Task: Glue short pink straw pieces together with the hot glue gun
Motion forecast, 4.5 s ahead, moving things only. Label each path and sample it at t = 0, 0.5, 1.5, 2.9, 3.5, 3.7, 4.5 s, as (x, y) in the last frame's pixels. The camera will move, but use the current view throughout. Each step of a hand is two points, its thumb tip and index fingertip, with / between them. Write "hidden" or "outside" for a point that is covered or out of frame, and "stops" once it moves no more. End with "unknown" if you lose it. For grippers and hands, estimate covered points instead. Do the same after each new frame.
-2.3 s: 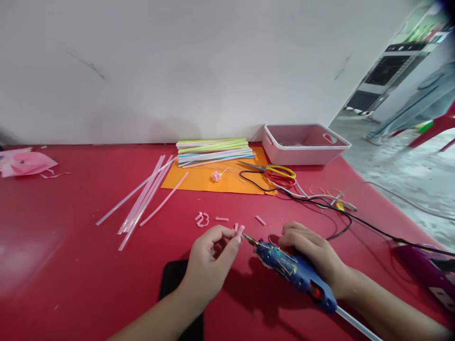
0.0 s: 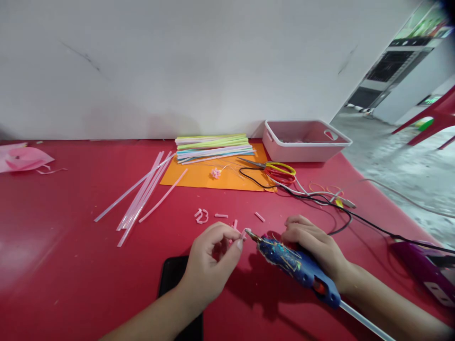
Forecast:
right hand: (289, 262)/(284, 250) (288, 265)/(284, 251) (292, 275)/(282, 254) (290, 271)/(283, 249) (291, 269)/(285, 250) stops

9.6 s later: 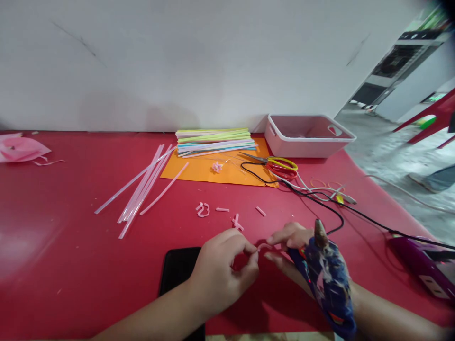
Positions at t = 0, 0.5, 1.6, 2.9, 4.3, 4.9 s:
blue hot glue gun: hidden (339, 275) (322, 252) (306, 258) (310, 258) (310, 255)
short curved pink straw piece: (262, 245) (263, 246) (251, 228) (251, 228) (254, 230) (254, 233)
left hand: (252, 257)/(253, 263) (259, 260)/(258, 251) (247, 238)/(242, 244) (250, 242)/(243, 245) (249, 242)/(247, 245) (249, 243)/(247, 247)

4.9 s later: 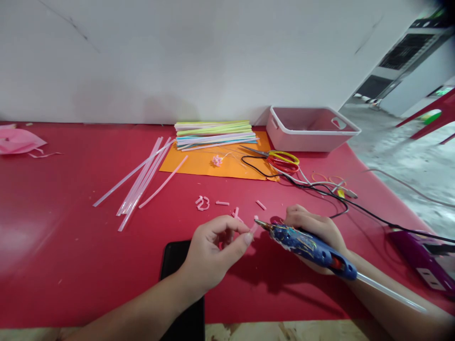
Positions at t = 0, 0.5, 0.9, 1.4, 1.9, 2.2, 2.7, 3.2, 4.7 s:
blue hot glue gun: (310, 248) (304, 241) (307, 250) (305, 250) (302, 249) (305, 250) (307, 248) stops
short curved pink straw piece: (255, 226) (257, 227) (248, 223) (245, 218) (245, 218) (246, 218) (250, 221) (251, 223) (255, 225)
left hand: (249, 236)/(247, 240) (250, 237)/(247, 239) (241, 234)/(239, 241) (239, 229)/(235, 235) (240, 230)/(236, 239) (241, 229)/(237, 237) (245, 232)/(241, 237) (247, 232)/(242, 236) (249, 233)/(247, 235)
right hand: (293, 245)/(284, 236) (286, 236)/(284, 231) (286, 243)/(283, 236) (286, 239)/(280, 236) (286, 242)/(279, 234) (287, 242)/(281, 234) (288, 241)/(282, 234) (288, 243)/(282, 235) (291, 244)/(284, 233)

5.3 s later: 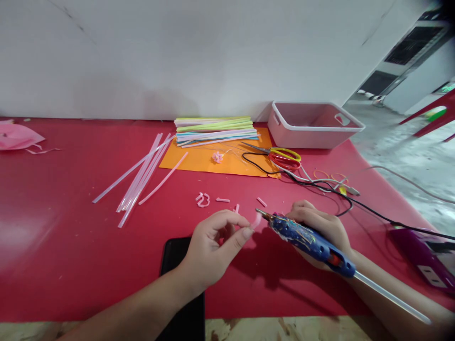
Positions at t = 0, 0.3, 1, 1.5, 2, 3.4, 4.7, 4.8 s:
blue hot glue gun: (310, 242) (314, 246) (307, 247) (308, 245) (309, 244) (311, 254) (306, 251) (308, 252)

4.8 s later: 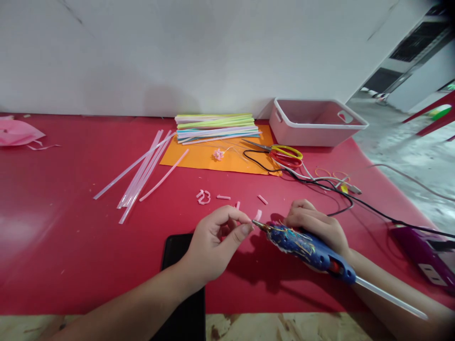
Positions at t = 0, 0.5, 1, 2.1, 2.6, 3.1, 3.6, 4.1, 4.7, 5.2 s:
blue hot glue gun: (309, 249) (313, 245) (320, 241) (302, 244) (304, 244) (306, 245) (307, 244) (307, 242) (306, 241) (274, 228)
short curved pink straw piece: (257, 218) (256, 220) (256, 217) (250, 212) (252, 212) (253, 213) stops
right hand: (288, 232)/(285, 233) (289, 233)/(286, 228) (291, 227)/(292, 226) (287, 226)/(281, 226) (287, 226)/(282, 226) (289, 228)/(282, 228) (289, 227)/(283, 226) (288, 227)/(282, 225) (288, 228)/(284, 225) (300, 228)/(278, 219)

